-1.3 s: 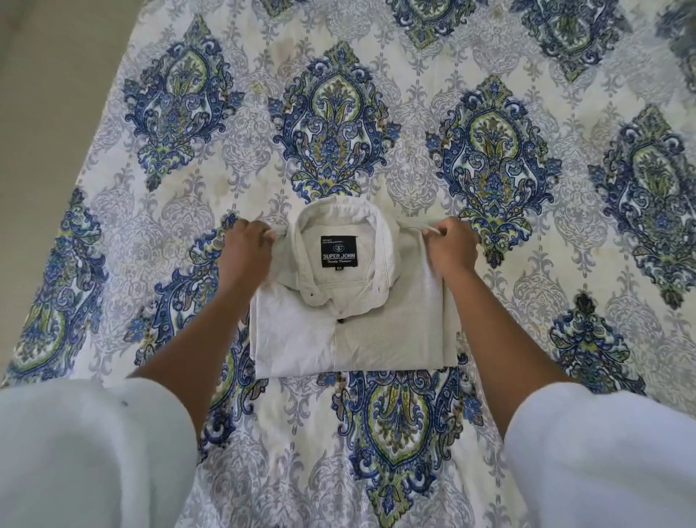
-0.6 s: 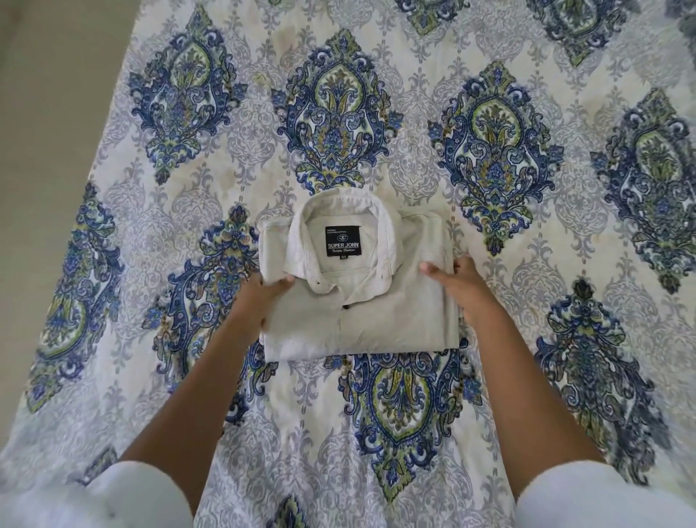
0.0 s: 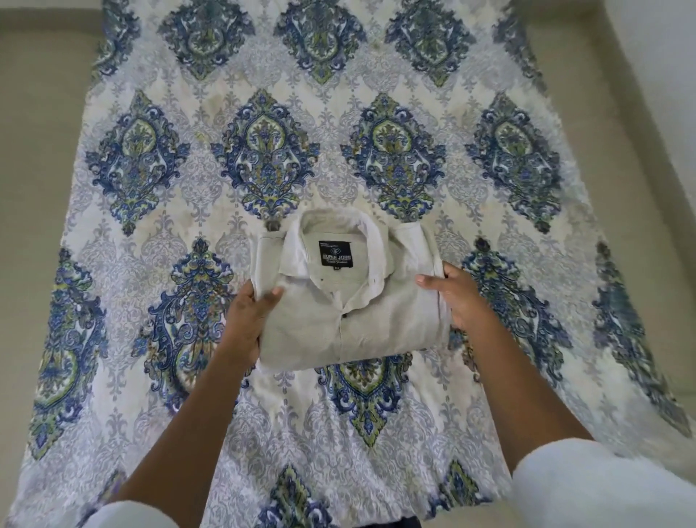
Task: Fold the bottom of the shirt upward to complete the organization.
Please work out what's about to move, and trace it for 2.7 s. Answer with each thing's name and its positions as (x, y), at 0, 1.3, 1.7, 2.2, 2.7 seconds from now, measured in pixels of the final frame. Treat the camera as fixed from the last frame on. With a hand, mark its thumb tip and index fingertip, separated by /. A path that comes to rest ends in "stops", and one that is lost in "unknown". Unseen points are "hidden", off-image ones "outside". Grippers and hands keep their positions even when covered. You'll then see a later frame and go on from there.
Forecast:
folded off-white collared shirt: (350, 296) (414, 336) (586, 390) (613, 415) (603, 411)
left hand: (285, 290)/(280, 280) (349, 339)/(347, 322) (514, 387)/(516, 366) (557, 430)/(545, 410) (531, 384)/(537, 382)
right hand: (412, 280)/(414, 269) (472, 320)/(479, 311) (654, 385)/(657, 373) (680, 401)/(674, 393) (674, 364)/(668, 365)

